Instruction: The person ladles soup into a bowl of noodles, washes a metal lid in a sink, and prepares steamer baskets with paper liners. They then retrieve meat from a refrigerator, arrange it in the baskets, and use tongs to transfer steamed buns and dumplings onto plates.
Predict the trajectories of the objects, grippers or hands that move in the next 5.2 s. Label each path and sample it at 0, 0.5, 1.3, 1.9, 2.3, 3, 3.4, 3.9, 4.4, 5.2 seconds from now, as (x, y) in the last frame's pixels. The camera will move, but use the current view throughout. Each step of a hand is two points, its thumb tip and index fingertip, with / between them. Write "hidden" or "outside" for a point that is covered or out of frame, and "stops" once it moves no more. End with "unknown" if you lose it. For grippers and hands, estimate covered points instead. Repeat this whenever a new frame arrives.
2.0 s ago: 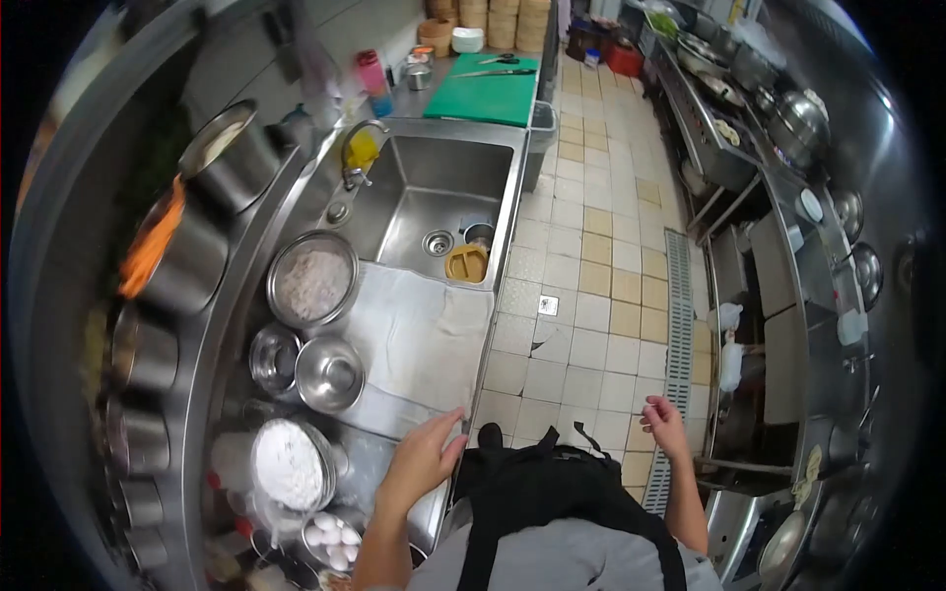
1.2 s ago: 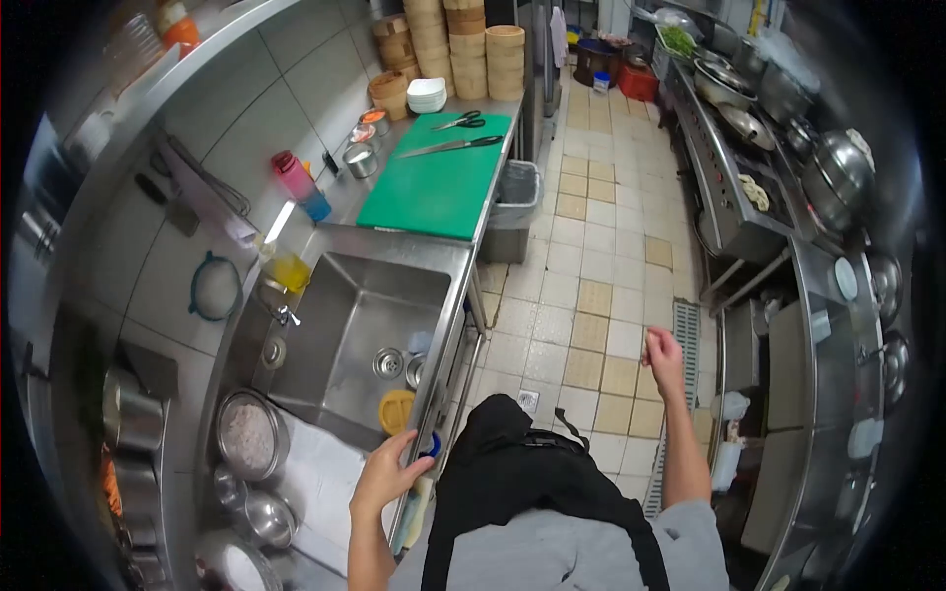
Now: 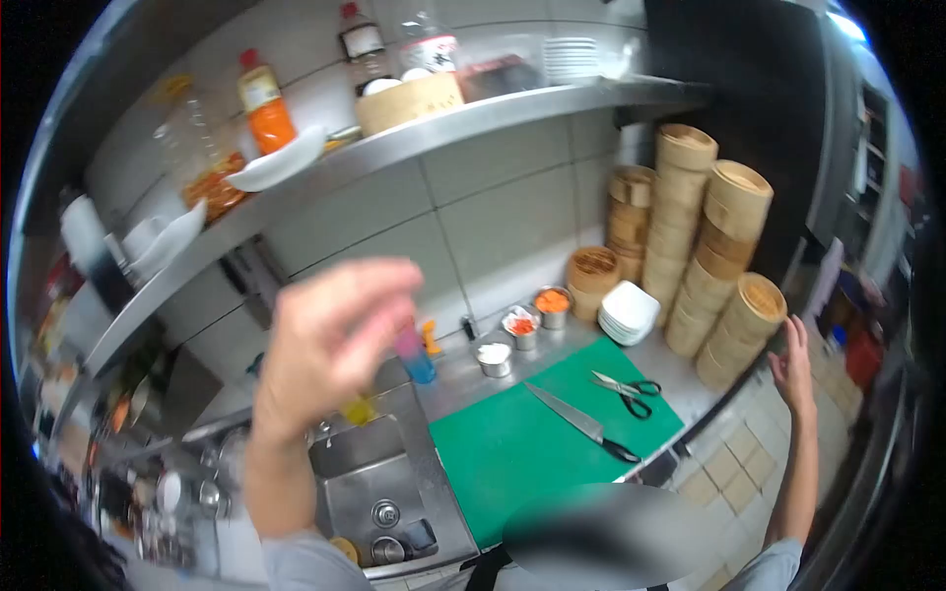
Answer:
small bamboo steamer basket: (758, 301) (757, 295) (669, 390) (575, 425) (527, 438) stops
translucent paper liner sheet: hidden hidden hidden hidden hidden hidden hidden hidden (509, 383) (482, 401)
left hand: (399, 315)/(411, 278) outside (541, 49)/(499, 56) unknown
right hand: (776, 358)/(789, 317) (762, 326)/(763, 308) (678, 425)/(680, 412) unknown

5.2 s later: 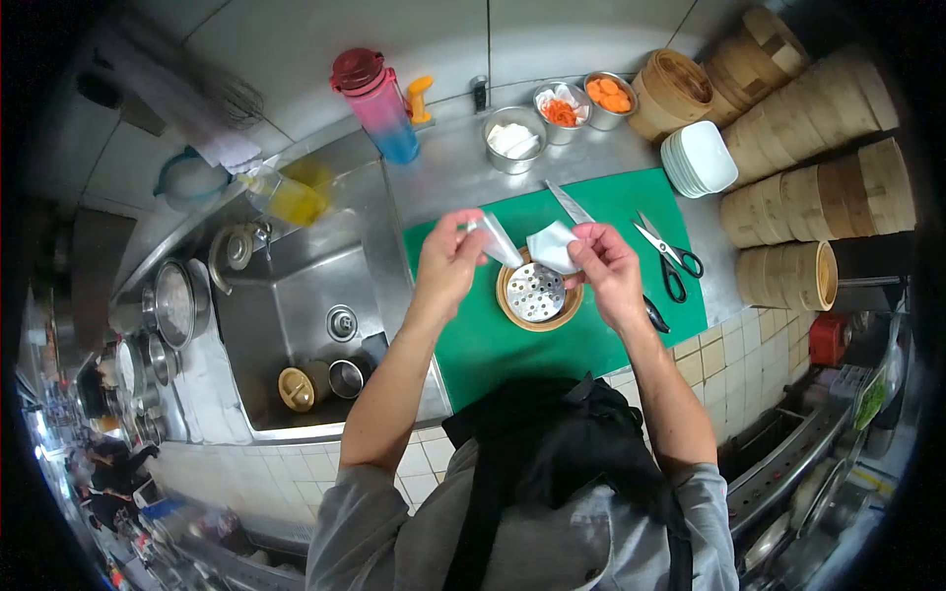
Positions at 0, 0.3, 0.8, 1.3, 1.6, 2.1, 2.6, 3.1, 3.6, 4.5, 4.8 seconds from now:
translucent paper liner sheet: (498, 239) (503, 146) (505, 131) (494, 126) (449, 161) (434, 197) (509, 223) (553, 273) (558, 284) (541, 280) (538, 281)
small stack of white paper liners: (553, 247) (582, 270) (552, 187) (506, 130) (497, 133) (513, 133) stops
left hand: (483, 230)/(485, 222) (502, 137)/(494, 126) (507, 128)/(498, 125) (484, 105)/(481, 107) (433, 134)/(433, 135) (419, 176)/(425, 173) (499, 208)/(506, 194) (531, 298)/(521, 266) (519, 302)/(516, 281) (528, 321)/(528, 296) (528, 319)/(530, 295)
right hand: (574, 245)/(572, 233) (595, 268)/(595, 254) (563, 185)/(562, 171) (508, 126)/(505, 117) (516, 138)/(501, 124) (528, 127)/(513, 99) (511, 196)/(497, 198) (569, 275)/(567, 275) (578, 281)/(576, 282) (563, 269)/(565, 261) (574, 287)/(571, 274)

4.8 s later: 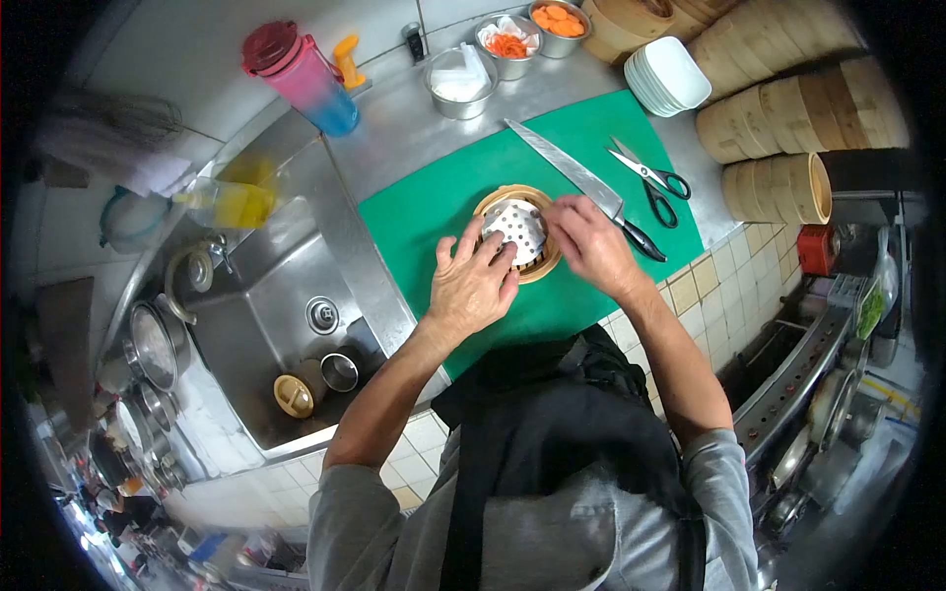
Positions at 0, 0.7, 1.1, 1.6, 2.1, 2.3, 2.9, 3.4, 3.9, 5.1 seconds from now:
translucent paper liner sheet: (516, 229) (537, 239) (537, 239) hidden hidden hidden hidden hidden hidden hidden
lower refrigerator door: hidden hidden (807, 213) (807, 213) (834, 214) (846, 224) (866, 247) (839, 245) (879, 236) (879, 236)
left hand: (513, 274)/(511, 247) (583, 242)/(600, 216) (759, 334)/(769, 320) (712, 340)/(709, 318) (794, 267)/(790, 252) (813, 252)/(809, 238) (816, 248)/(809, 241) (815, 187)/(806, 177) (813, 214)/(804, 206) (817, 222)/(806, 210)
right hand: (558, 229)/(553, 216) (693, 334)/(694, 326) (791, 362)/(797, 355) (883, 298)/(891, 292) (900, 236)/(900, 230) (906, 238)/(903, 233) (902, 317)/(897, 315) (859, 332)/(855, 324) (834, 224)/(830, 212) (806, 110)/(797, 103)

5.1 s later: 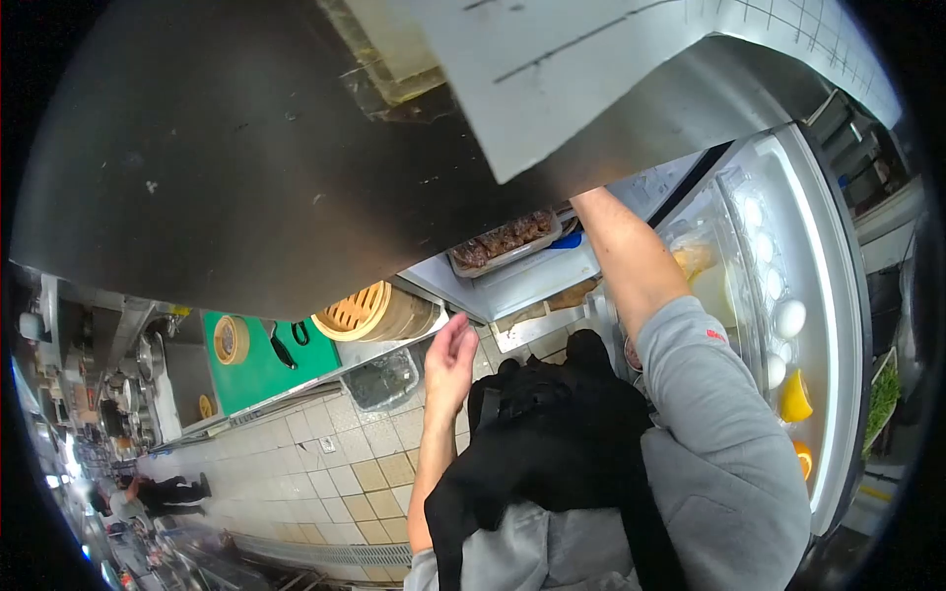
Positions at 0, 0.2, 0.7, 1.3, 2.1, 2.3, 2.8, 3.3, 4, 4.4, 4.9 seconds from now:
lower refrigerator door: (769, 318) (769, 318) (769, 318) (769, 318) (769, 318) (769, 318) (769, 318) (769, 318) (769, 318) (709, 362) (477, 375)
raw meat dumpling: hidden hidden hidden hidden hidden hidden (544, 191) (502, 305) (437, 435) (336, 462) (258, 449)
raw meat dumpling: hidden hidden hidden hidden hidden hidden hidden hidden (441, 450) (344, 476) (264, 458)
raw meat dumpling: hidden hidden hidden hidden hidden hidden hidden hidden (455, 463) (359, 487) (271, 470)
raw meat dumpling: hidden hidden hidden hidden hidden hidden hidden hidden (460, 447) (356, 471) (269, 462)
left hand: (472, 334)/(462, 316) (464, 323)/(459, 309) (451, 337)/(449, 324) (434, 359)/(435, 346) (416, 375)/(424, 360) (416, 377)/(427, 360) (429, 330)/(445, 316) (484, 286)/(517, 284) (407, 436)/(443, 416) (314, 471)/(334, 451) (246, 451)/(263, 445)
right hand: (524, 139)/(524, 135) (533, 129)/(528, 128) (524, 140)/(518, 139) (513, 148)/(512, 145) (507, 160)/(504, 154) (505, 159)/(507, 151) (542, 165)/(549, 155) (501, 334)/(510, 292) (691, 442)/(687, 443) (690, 434)/(685, 434) (494, 465)/(496, 462)

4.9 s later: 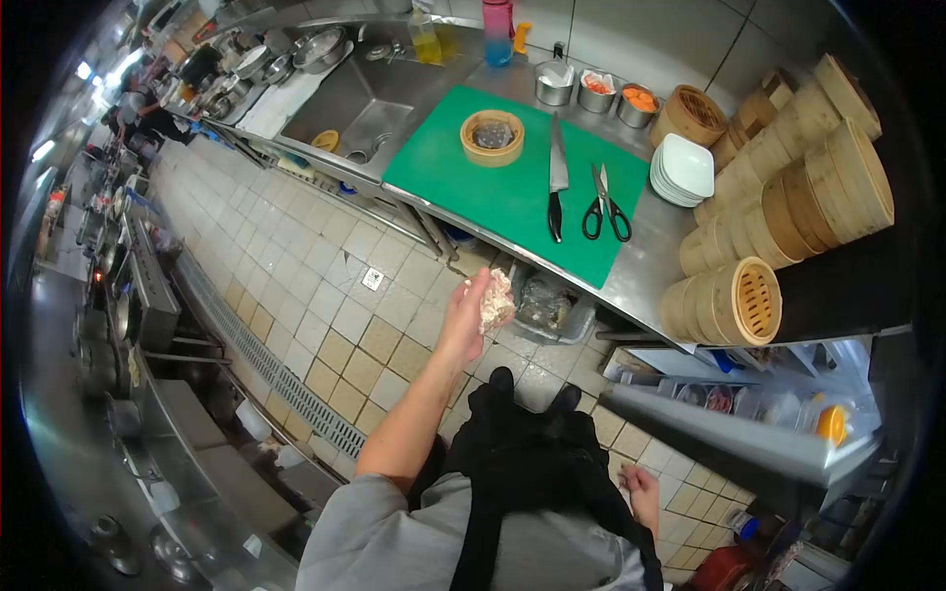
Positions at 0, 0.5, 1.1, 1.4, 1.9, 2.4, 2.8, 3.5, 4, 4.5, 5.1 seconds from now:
raw meat dumpling: (498, 282) (502, 224) (489, 176) (502, 175) (491, 152) (486, 148) (502, 136) (501, 109) (498, 111) (501, 119) (502, 119)
raw meat dumpling: (494, 297) (507, 242) (495, 197) (490, 178) (481, 149) (471, 146) (445, 130) (464, 102) (483, 113) stops
raw meat dumpling: (491, 318) (493, 260) (472, 193) (464, 169) (455, 161) stops
raw meat dumpling: (504, 310) (508, 257) hidden hidden hidden hidden (462, 174) stops
left hand: (483, 269)/(502, 283) (492, 216)/(504, 217) (481, 183)/(484, 155) (461, 172)/(467, 149) (475, 162)/(490, 139) (465, 144)/(476, 144) (446, 129)/(456, 129) (470, 110)/(472, 98) (480, 121)/(486, 108) (481, 126)/(485, 111) (453, 123)/(460, 114)
right hand: (628, 471)/(623, 469) (551, 265)/(553, 239) (480, 180)/(485, 175) (492, 182)/(504, 169) (475, 154)/(492, 144) (478, 158)/(487, 149) (496, 144)/(504, 132) (496, 112)/(501, 106) (495, 118)/(500, 107) (497, 125)/(509, 118) (491, 150)/(503, 143)

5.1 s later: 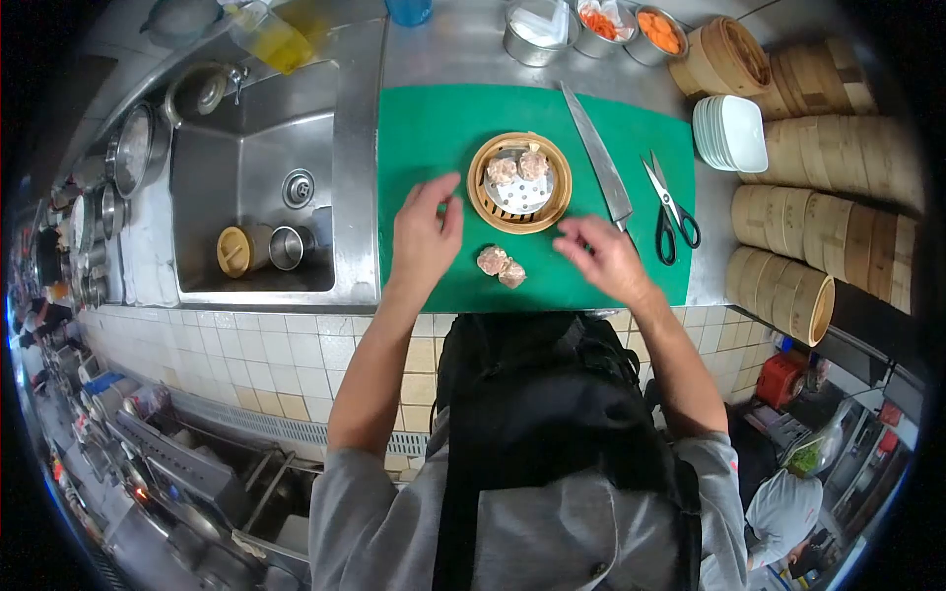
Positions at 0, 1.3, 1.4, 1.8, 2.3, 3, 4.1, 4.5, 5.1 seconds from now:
small bamboo steamer basket: (519, 182) (519, 182) (519, 182) (519, 182) (519, 182) (520, 182) (501, 396) (426, 507) (409, 560)
raw meat dumpling: (532, 164) (532, 164) (532, 164) (532, 164) (532, 164) (532, 164) (496, 404) (416, 519) (401, 571)
raw meat dumpling: (503, 170) (503, 170) (503, 170) (503, 170) (503, 170) (503, 170) (485, 399) (416, 504) (407, 560)
raw meat dumpling: (492, 260) (515, 198) (514, 197) (514, 201) (514, 200) (513, 200) (511, 399) (437, 502) (414, 561)
raw meat dumpling: (511, 273) (543, 195) (541, 194) (543, 194) (543, 197) (543, 197) (519, 391) (437, 507) (406, 563)
left hand: (461, 208)/(457, 179) (514, 212)/(507, 190) (514, 213)/(505, 192) (514, 213)/(505, 197) (538, 180)/(522, 151) (428, 167)/(416, 133) (488, 521)/(488, 514) (461, 545)/(461, 538) outside
right hand: (561, 247)/(568, 221) (539, 210)/(545, 180) (536, 209)/(544, 180) (547, 211)/(558, 188) (563, 186)/(571, 165) (569, 172)/(574, 154) (514, 394)/(507, 381) (421, 521)/(417, 512) (398, 578)/(399, 573)

